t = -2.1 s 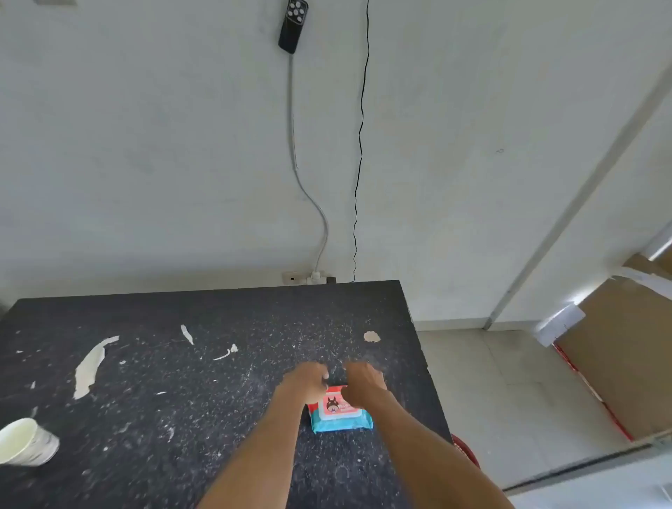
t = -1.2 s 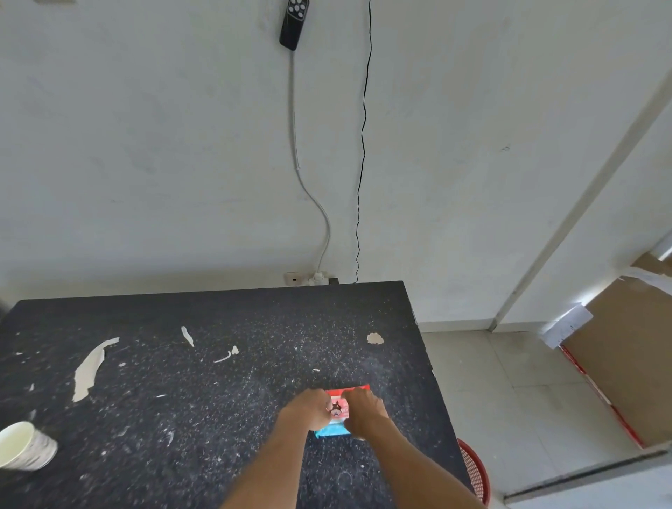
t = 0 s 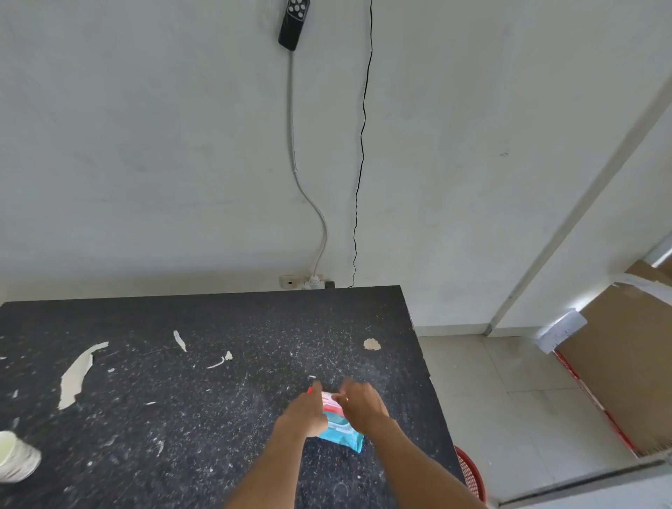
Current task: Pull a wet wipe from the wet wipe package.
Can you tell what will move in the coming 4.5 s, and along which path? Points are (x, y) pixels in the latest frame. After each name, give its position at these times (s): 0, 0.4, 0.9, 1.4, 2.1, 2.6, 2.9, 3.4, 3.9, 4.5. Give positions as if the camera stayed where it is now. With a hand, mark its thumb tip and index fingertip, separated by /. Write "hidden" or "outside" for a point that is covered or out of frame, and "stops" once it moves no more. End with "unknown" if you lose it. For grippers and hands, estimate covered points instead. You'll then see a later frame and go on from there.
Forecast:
left hand: (317, 414)/(316, 376) (318, 416)/(324, 403) (311, 419)/(319, 403) (312, 438)/(319, 412) (307, 426)/(327, 400) (311, 427)/(321, 410) (311, 433)/(320, 410) (315, 435)/(317, 418) stops
right hand: (335, 394)/(343, 390) (347, 399)/(350, 387) (335, 412)/(347, 393) (331, 415)/(348, 401) (332, 410)/(337, 407) (334, 404)/(339, 406) (329, 410)/(335, 402) (330, 408)/(339, 399) (334, 406)/(342, 404) (348, 389)/(352, 400)

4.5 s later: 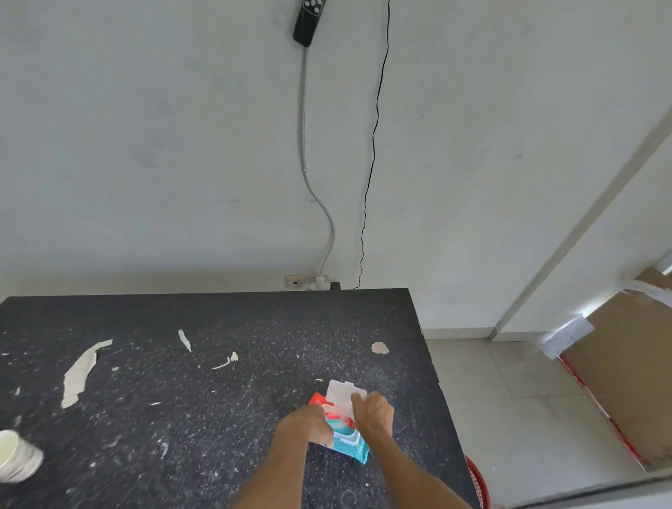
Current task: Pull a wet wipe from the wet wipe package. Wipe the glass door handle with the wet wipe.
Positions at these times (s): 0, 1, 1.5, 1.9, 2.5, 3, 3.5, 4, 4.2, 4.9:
white wet wipe: hidden hidden hidden hidden (349, 323) (381, 96) (390, 13) (443, 23) (500, 28) outside
left hand: (328, 445)/(324, 420) (318, 416)/(313, 394) (317, 428)/(321, 411) (316, 428)/(321, 414) (311, 318)/(313, 308) (314, 100)/(323, 69) (388, 12)/outside (424, 10)/(437, 8) (473, 13)/(485, 11) outside
right hand: (358, 394)/(361, 406) (346, 399)/(348, 412) (342, 418)/(345, 415) (341, 419)/(344, 415) (347, 313)/(345, 317) (396, 91)/(376, 80) outside/(394, 24) (459, 16)/(461, 12) (524, 20)/outside outside

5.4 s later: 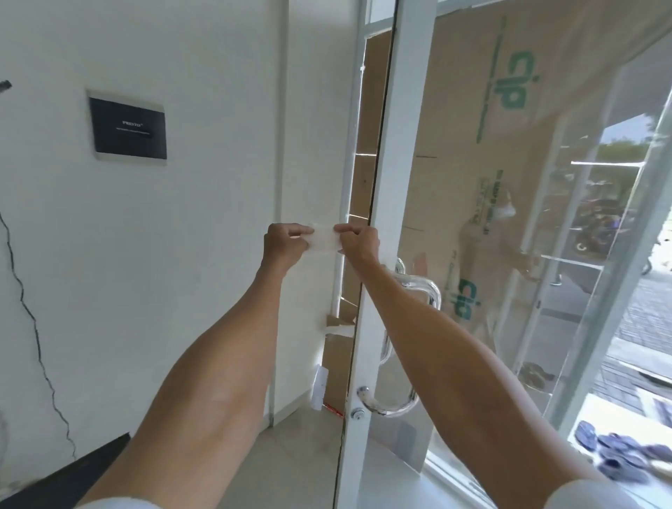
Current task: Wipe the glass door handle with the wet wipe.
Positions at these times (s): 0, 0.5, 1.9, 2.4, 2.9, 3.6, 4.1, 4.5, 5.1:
white wet wipe: (323, 238) (393, 255) (397, 275) (392, 276) (387, 272) (394, 278) (416, 283) (406, 283) (425, 283)
left hand: (303, 246)/(311, 232) (369, 261)/(373, 246) (375, 265)/(374, 254) (377, 263)/(377, 259) (384, 255)/(374, 253) (387, 256)/(374, 256) (388, 256)/(374, 255) (386, 257)/(374, 259) (385, 259)/(374, 260)
right hand: (348, 241)/(333, 230) (421, 257)/(413, 246) (400, 282)/(398, 271) (397, 280)/(390, 275) (401, 276)/(391, 269) (404, 280)/(393, 279) (420, 289)/(413, 275) (408, 284)/(398, 273) (427, 292)/(426, 277)

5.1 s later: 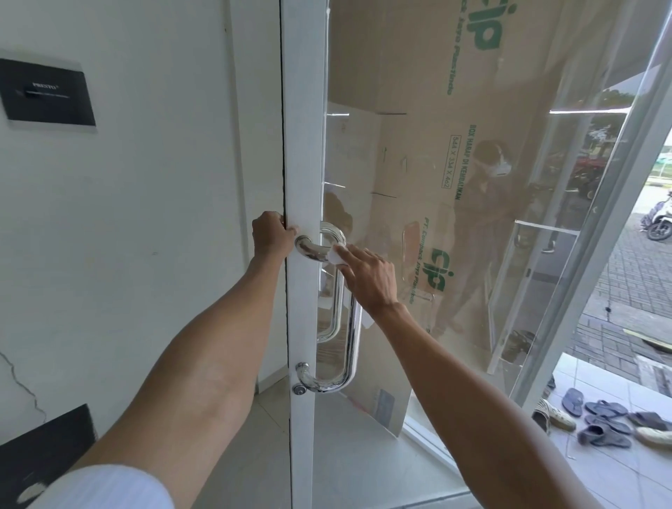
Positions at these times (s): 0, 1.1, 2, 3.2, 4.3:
white wet wipe: (336, 255) (341, 253) (359, 277) (355, 317) (357, 287)
left hand: (295, 229)/(286, 231) (308, 240)/(310, 240) (307, 242)/(313, 246) (308, 242)/(314, 245) (307, 245)/(314, 240)
right hand: (339, 266)/(338, 249) (345, 263)/(343, 254) (348, 281)/(358, 278) (352, 322)/(354, 329) (348, 287)/(356, 295)

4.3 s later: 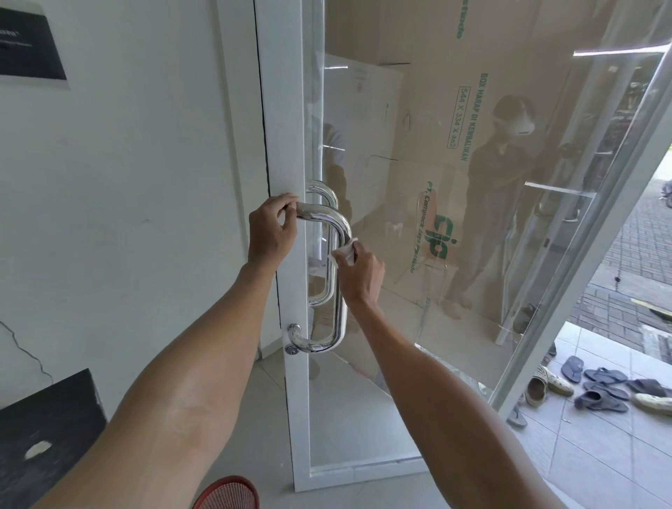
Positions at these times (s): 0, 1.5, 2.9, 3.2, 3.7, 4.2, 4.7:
white wet wipe: (345, 252) (345, 278) (345, 271) (342, 285) (342, 271) (339, 307) (338, 312)
left hand: (289, 206)/(297, 200) (292, 286)/(292, 247) (299, 320)/(297, 283) (300, 328)/(298, 292) (299, 336)/(298, 302) (299, 345)/(303, 311) (294, 355)/(301, 322)
right hand: (336, 252)/(345, 261) (335, 276)/(343, 284) (336, 267)/(345, 273) (333, 285)/(344, 284) (333, 269)/(341, 272) (330, 304)/(339, 309) (330, 312)/(337, 315)

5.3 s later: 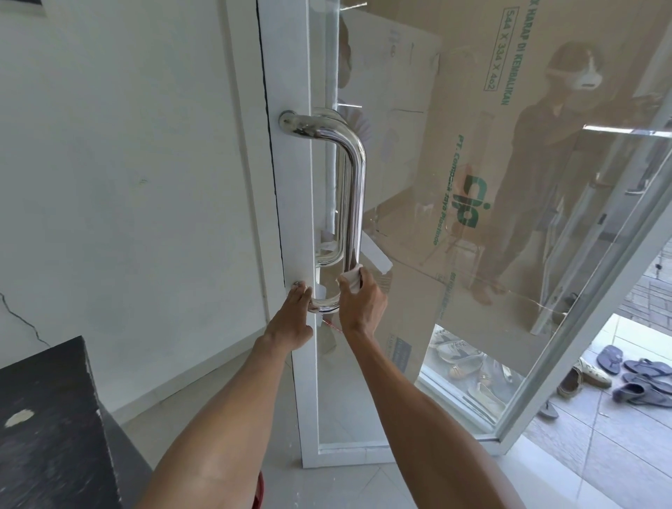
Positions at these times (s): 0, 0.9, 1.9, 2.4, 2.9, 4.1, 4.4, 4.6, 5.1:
white wet wipe: (352, 279) (343, 300) (324, 306) (325, 306) (308, 301) (290, 298) (293, 307) (318, 307) (287, 301)
left hand: (298, 322)/(307, 283) (301, 322)/(305, 281) (329, 305)/(336, 322) (307, 327)/(317, 340) (324, 300)/(321, 316) (304, 302)/(295, 311) (298, 301)/(303, 304) (304, 307)/(315, 300) (304, 301)/(308, 306)
right hand: (342, 277)/(350, 284) (331, 293)/(337, 302) (325, 299)/(334, 320) (341, 276)/(349, 282) (339, 279)/(345, 280) (344, 290)/(355, 298) (344, 292)/(352, 296) (345, 294)/(352, 297) (343, 290)/(349, 287)

